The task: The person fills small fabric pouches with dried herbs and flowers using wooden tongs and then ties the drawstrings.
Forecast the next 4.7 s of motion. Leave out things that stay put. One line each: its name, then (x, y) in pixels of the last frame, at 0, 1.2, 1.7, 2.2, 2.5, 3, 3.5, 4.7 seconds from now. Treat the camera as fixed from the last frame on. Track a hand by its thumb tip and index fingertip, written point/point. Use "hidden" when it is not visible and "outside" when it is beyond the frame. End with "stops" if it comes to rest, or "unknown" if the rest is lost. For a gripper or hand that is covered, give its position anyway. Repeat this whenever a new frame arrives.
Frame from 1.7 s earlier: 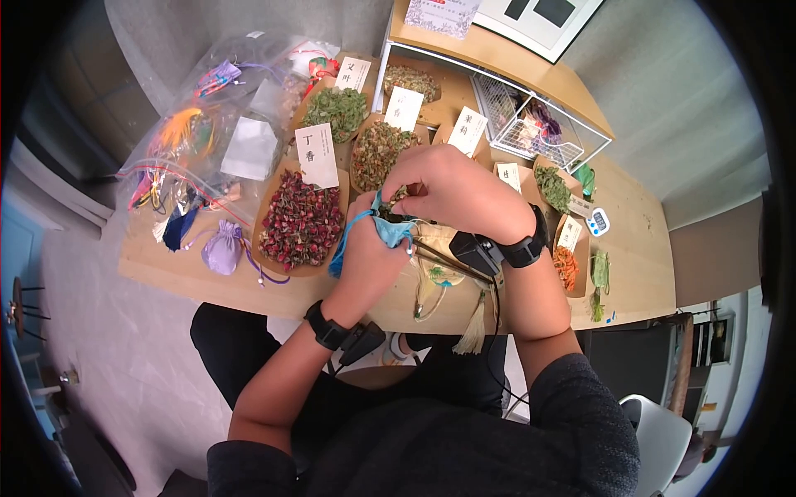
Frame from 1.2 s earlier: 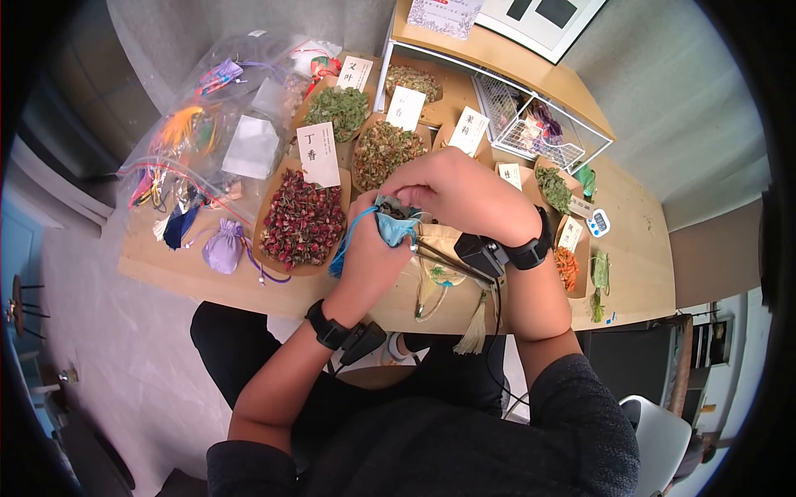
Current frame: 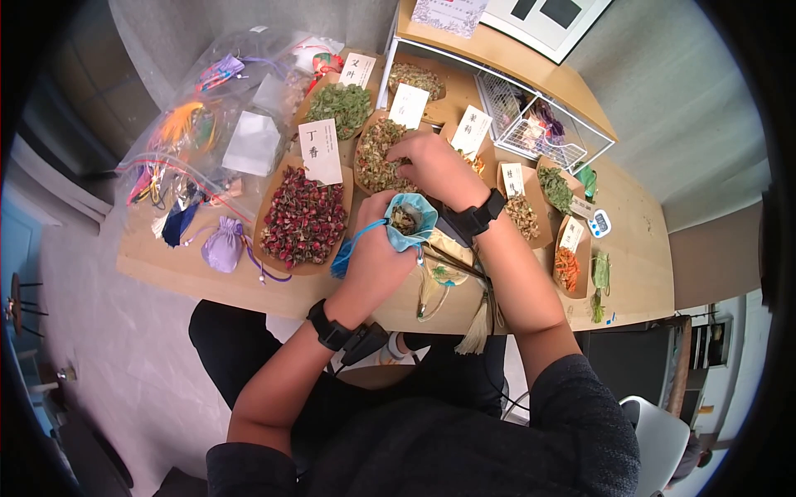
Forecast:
blue drawstring pouch: (408, 222) (398, 226) (399, 225) (402, 225) (402, 224) (417, 242) (435, 263) (440, 268)
pinch of dried herbs: (398, 163) (407, 198) (402, 211) hidden hidden hidden hidden hidden
left hand: (411, 241)/(399, 199) (410, 238)/(396, 199) (407, 236)/(392, 197) (405, 236)/(390, 192) (406, 235)/(390, 192) (416, 239)/(409, 201) (438, 273)/(441, 229) (443, 278)/(444, 238)
right hand: (402, 173)/(394, 158) (410, 207)/(398, 194) (408, 201)/(397, 193) (419, 177)/(415, 164) (423, 172)/(420, 162) (421, 168)/(417, 148) (443, 147)/(430, 133) (412, 158)/(402, 146)

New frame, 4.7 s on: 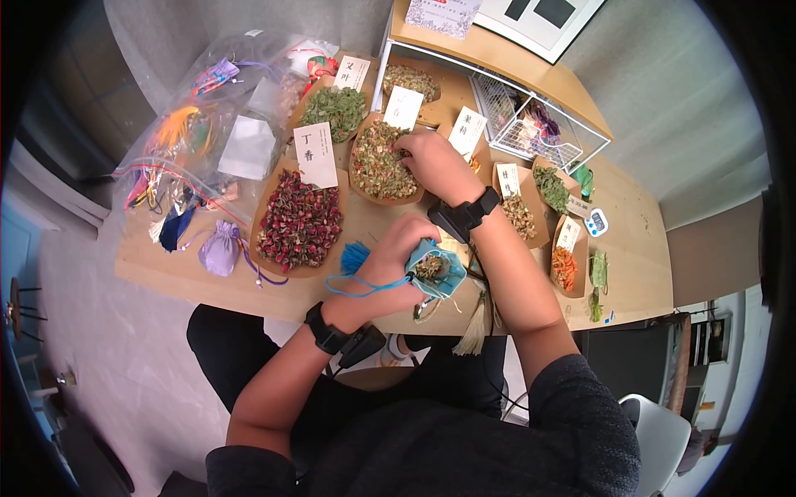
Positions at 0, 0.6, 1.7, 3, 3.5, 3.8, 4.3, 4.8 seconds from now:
blue drawstring pouch: (435, 270) (435, 266) (439, 266) (439, 267) (433, 246) (424, 232) (417, 226) (401, 215)
left hand: (439, 279)/(439, 239) (438, 277)/(435, 240) (437, 281)/(436, 242) (436, 280)/(436, 242) (428, 266)/(423, 221) (423, 252)/(416, 212) (426, 254)/(410, 208) (401, 237)/(383, 195)
right hand: (407, 160)/(397, 148) (406, 148)/(395, 130) (392, 157)/(389, 144) (405, 167)/(387, 142) (401, 178)/(384, 154) (401, 177)/(387, 142) (390, 175)/(379, 159) (395, 166)/(387, 154)

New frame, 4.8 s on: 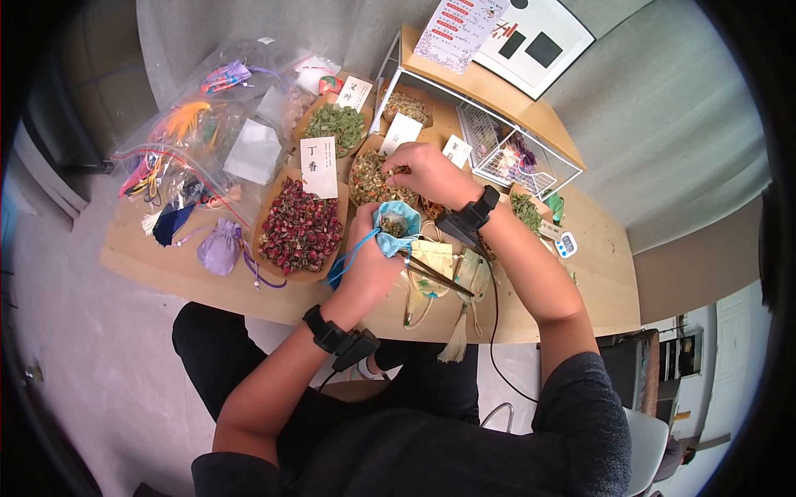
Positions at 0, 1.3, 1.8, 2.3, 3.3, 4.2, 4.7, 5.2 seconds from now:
blue drawstring pouch: (396, 229) (390, 236) (388, 232) (413, 243) (421, 248) (422, 250) (410, 237) (400, 229)
pinch of dried herbs: (397, 170) (397, 219) hidden hidden hidden hidden hidden hidden
left hand: (394, 249)/(381, 210) (399, 250)/(381, 206) (394, 243)/(375, 205) (417, 263)/(402, 216) (423, 269)/(412, 220) (422, 270)/(413, 223) (415, 257)/(397, 216) (402, 250)/(383, 213)
right hand: (393, 183)/(387, 172) (404, 230)/(389, 215) (411, 244)/(408, 236) (398, 190)/(390, 161) (372, 199)/(360, 182) (397, 198)/(380, 173) (397, 184)/(389, 171) (396, 182)/(388, 169)

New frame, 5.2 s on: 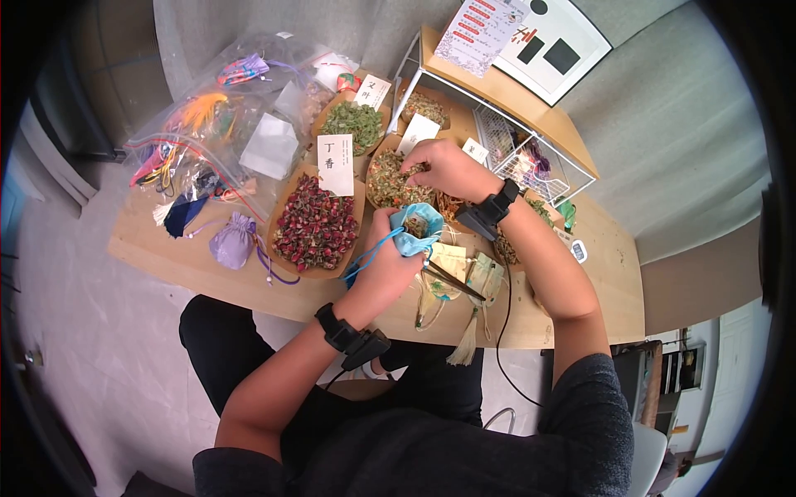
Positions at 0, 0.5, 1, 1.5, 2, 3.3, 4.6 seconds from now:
blue drawstring pouch: (415, 230) (409, 224) (404, 233) (405, 234) (402, 224) (427, 232) (427, 279)
pinch of dried herbs: (417, 169) (433, 172) (418, 218) (416, 228) hidden hidden hidden
left hand: (417, 251)/(400, 213) (415, 245)/(394, 210) (419, 246)/(396, 212) (412, 246)/(396, 210) (407, 241)/(384, 201) (401, 223)/(413, 205) (406, 244)/(414, 249)
right hand: (413, 183)/(406, 170) (430, 189)/(418, 172) (421, 230)/(407, 218) (427, 223)/(407, 213) (429, 205)/(422, 196) (444, 240)/(445, 220) (433, 309)/(432, 279)

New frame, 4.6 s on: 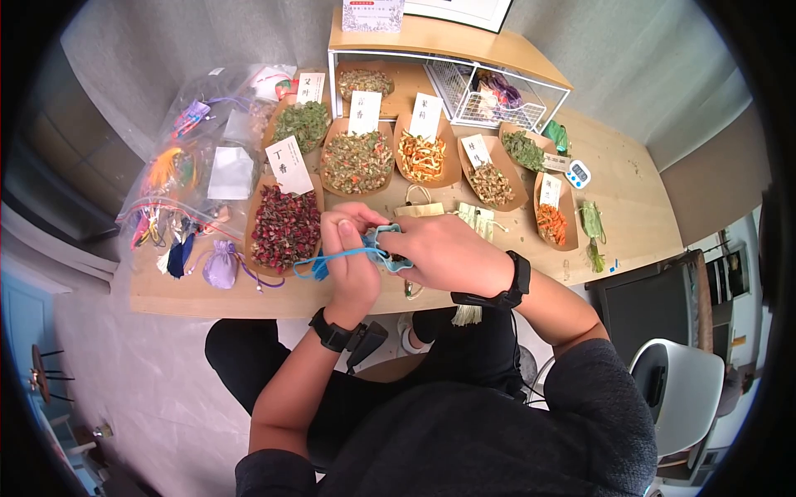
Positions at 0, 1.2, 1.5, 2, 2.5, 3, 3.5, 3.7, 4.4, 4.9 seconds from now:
blue drawstring pouch: (387, 247) (428, 214) (458, 204) (414, 251) (369, 244) (373, 228) stops
yellow drawstring pouch: (419, 214) (419, 214) (419, 214) (419, 214) (419, 214) (419, 214) (424, 236) (422, 235) (411, 225) (387, 228)
dark wooden tongs: (431, 239) (431, 239) (431, 239) (431, 239) (431, 239) (420, 217) (413, 197) (414, 199) (444, 190) (493, 195)
left hand: (344, 221)/(361, 222) (317, 195)/(322, 205) (327, 188)/(337, 196) (418, 242)/(408, 237) (289, 188)/(294, 188) (388, 227)/(382, 224) (432, 266)/(410, 263) (428, 267)/(406, 260) (433, 249)/(409, 208) (423, 242)/(394, 202)
right hand: (404, 275)/(390, 246) (472, 217)/(472, 219) (492, 201)/(479, 213) (404, 252)/(400, 236) (356, 214)/(360, 208) (432, 238)/(437, 225) (421, 220)/(425, 197) (425, 220)/(426, 204) (442, 228)/(437, 222) (446, 254)/(450, 247)

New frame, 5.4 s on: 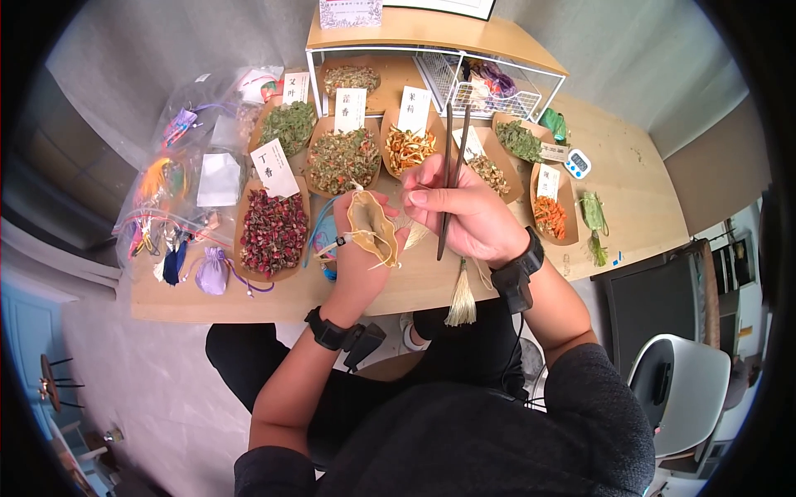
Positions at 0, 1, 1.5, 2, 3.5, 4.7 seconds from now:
yellow drawstring pouch: (372, 227) (383, 220) (368, 228) (378, 220) (364, 217) (394, 211)
dark wooden tongs: (453, 176) (416, 195) (416, 188) (395, 218) (471, 95) (466, 124)
left hand: (406, 233)/(376, 195) (417, 235)/(372, 189) (391, 227)/(355, 196) (397, 232)/(357, 193) (392, 227)/(353, 186) (411, 232)/(384, 189)
right hand: (420, 195)/(426, 180) (392, 230)/(388, 195) (407, 215)/(404, 172) (433, 230)/(434, 220) (481, 106)/(460, 88) (449, 128)/(448, 126)

